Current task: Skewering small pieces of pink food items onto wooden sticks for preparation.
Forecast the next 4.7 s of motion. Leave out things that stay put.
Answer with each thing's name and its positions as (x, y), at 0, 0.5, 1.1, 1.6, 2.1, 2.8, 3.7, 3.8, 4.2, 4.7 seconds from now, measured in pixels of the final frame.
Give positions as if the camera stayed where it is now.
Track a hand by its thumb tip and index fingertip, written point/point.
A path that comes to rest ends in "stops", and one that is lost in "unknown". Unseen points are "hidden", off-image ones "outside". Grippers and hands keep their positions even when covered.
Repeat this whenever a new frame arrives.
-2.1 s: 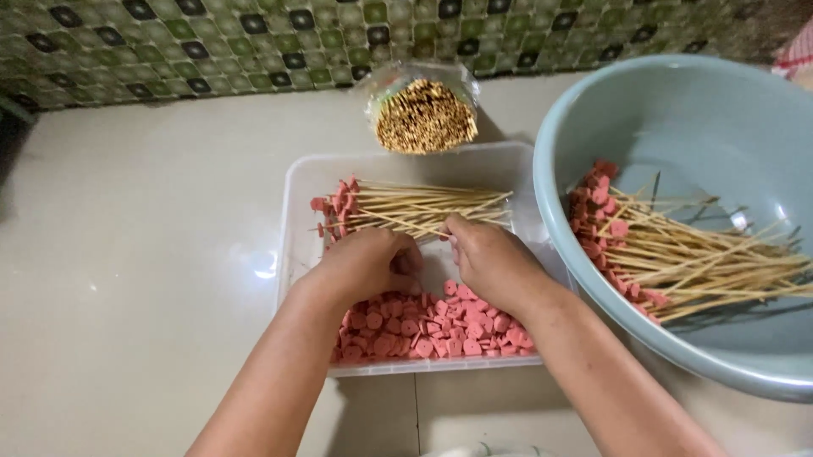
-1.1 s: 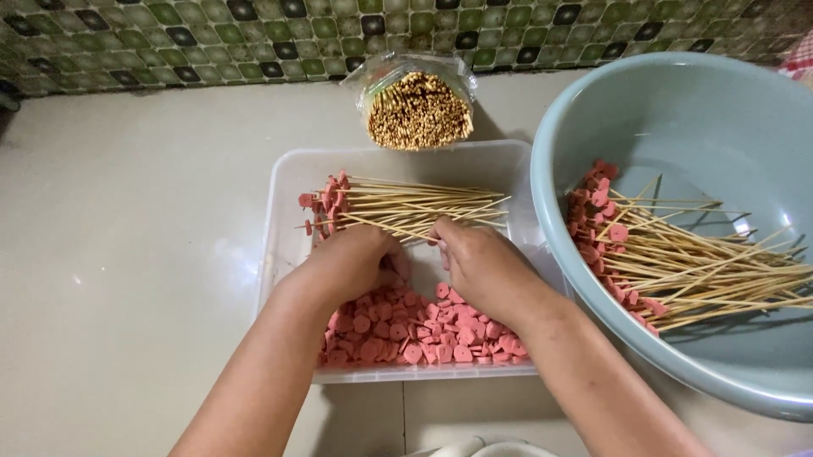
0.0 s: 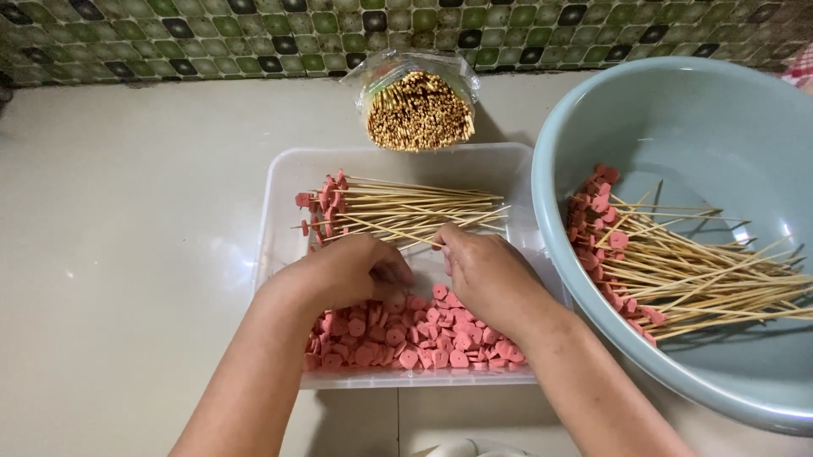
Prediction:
wooden skewer: (429, 242) (430, 243) (433, 218) (422, 218) (423, 220) (425, 220) hidden hidden hidden hidden
round pink food slice: hidden hidden (376, 214) (350, 184) (357, 188) hidden hidden hidden hidden hidden
left hand: (401, 303)/(406, 286) (397, 309)/(404, 294) (385, 225)/(382, 200) (349, 187)/(339, 169) (356, 191)/(345, 163) (368, 205)/(368, 173) (348, 197)/(349, 190) (348, 197)/(350, 188) (365, 206)/(361, 195) (395, 154)/(387, 139)
right hand: (455, 257)/(445, 266) (454, 254)/(444, 264) (458, 232)/(427, 218) (456, 239)/(421, 219) (457, 242)/(423, 225) (459, 244)/(425, 228) (448, 262)/(436, 241) (449, 261)/(435, 240) (448, 261)/(435, 239) (455, 258)/(448, 251)

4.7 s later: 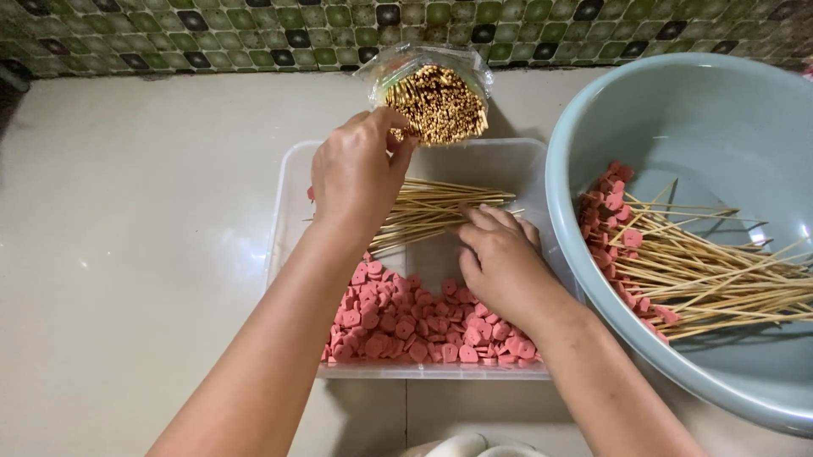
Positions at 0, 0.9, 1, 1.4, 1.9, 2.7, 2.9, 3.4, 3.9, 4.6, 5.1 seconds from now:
wooden skewer: hidden hidden hidden hidden hidden (414, 171) (418, 199) (442, 215) (452, 208) (460, 217) (448, 209)
left hand: (408, 147)/(401, 131) (394, 146)/(397, 148) (391, 144)/(394, 146) (409, 147)/(406, 146) (444, 177)/(427, 185) (463, 337)/(456, 304) (456, 345)/(457, 312) (454, 353)/(452, 313) (451, 346)/(462, 322) (455, 322)/(464, 317) (375, 181)/(380, 167)
right hand: (466, 253)/(458, 245) (467, 252)/(456, 242) (469, 255)/(457, 242) (469, 252)/(459, 242) (467, 209)/(436, 193) (405, 168)/(409, 175) (410, 215)/(413, 214) (441, 253)/(438, 258) (453, 229)/(437, 214) (477, 238)/(448, 226) (469, 236)/(434, 204)

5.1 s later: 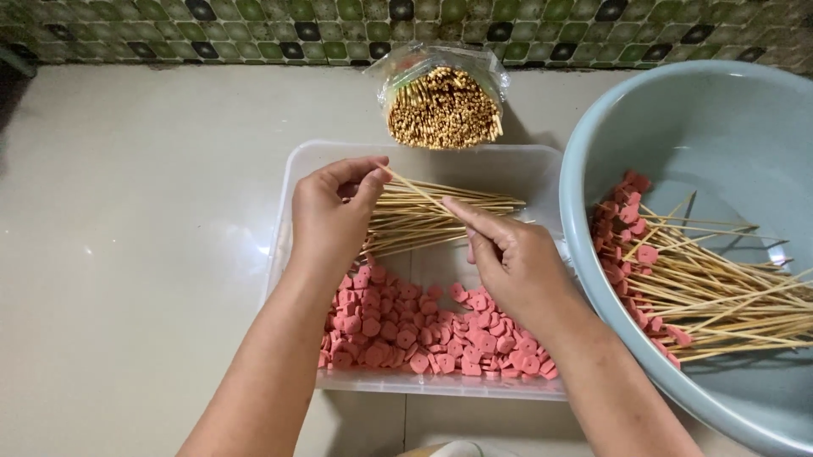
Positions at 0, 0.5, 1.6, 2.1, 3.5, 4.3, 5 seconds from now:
left hand: (383, 182)/(388, 167) (372, 171)/(365, 151) (388, 182)/(368, 157) (402, 226)/(402, 218) (441, 302)/(439, 303) (435, 276)/(432, 257) (450, 310)/(433, 292)
right hand: (478, 243)/(443, 209) (477, 250)/(442, 217) (469, 242)/(434, 214) (468, 238)/(448, 213) (478, 147)/(450, 150) (477, 138)/(453, 160) (499, 120)/(478, 149)

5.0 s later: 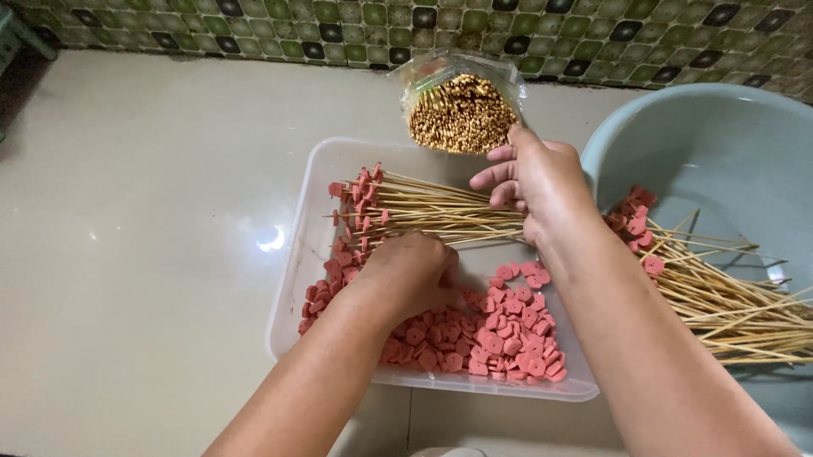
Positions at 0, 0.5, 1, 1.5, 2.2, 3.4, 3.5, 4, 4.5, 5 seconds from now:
wooden skewer: hidden (493, 179) (502, 184) (487, 211) (497, 214) (463, 240) (464, 241) (468, 241) stops
round pink food slice: hidden hidden hidden hidden hidden (410, 175) (411, 176) (415, 181) (422, 177) (421, 189)
left hand: (459, 310)/(443, 292) (453, 292)/(438, 292) (469, 327)/(448, 303) (458, 309)/(450, 298) (454, 304)/(456, 303) (405, 179)/(402, 165) (406, 178)/(401, 163) (412, 185)/(408, 166) (427, 188)/(422, 172) (409, 205)/(426, 177)
right hand: (518, 128)/(495, 154) (484, 209)/(467, 235) (499, 155)/(483, 166) (486, 175)/(481, 171) (491, 213)/(476, 212) (476, 250)/(452, 238) (474, 252)/(450, 239) (480, 254)/(456, 243) stops

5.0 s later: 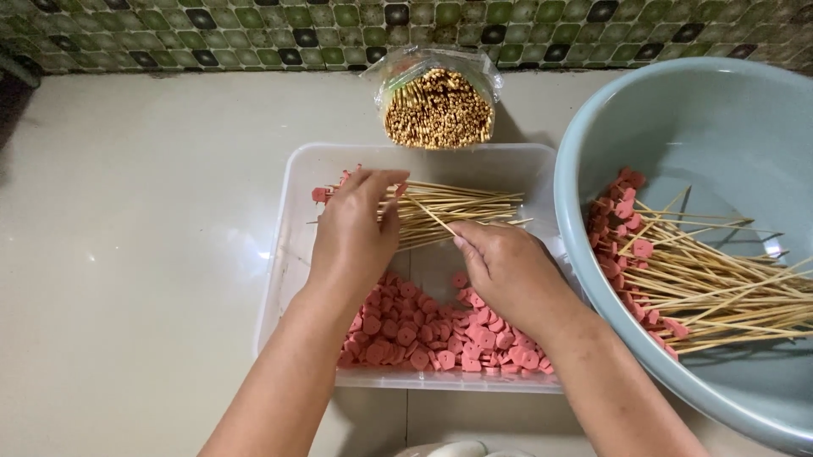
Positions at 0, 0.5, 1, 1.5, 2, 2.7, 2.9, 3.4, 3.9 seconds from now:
wooden skewer: hidden hidden hidden hidden (463, 189) (465, 229) (485, 219) (492, 200) (486, 192)
left hand: (389, 207)/(404, 177) (388, 210)/(385, 207) (399, 219)/(400, 213) (406, 232)/(407, 214) (430, 176)/(444, 192) (474, 260)/(461, 271) (488, 279)/(458, 281) (491, 347)/(455, 304) (459, 308)/(460, 303)
right hand: (463, 245)/(442, 238) (469, 222)/(453, 209) (491, 139)/(466, 155) (483, 133)/(461, 157) (455, 216)/(441, 243) (468, 211)/(456, 214) (477, 210)/(465, 214) (485, 191)/(471, 201) (460, 223)/(444, 234)

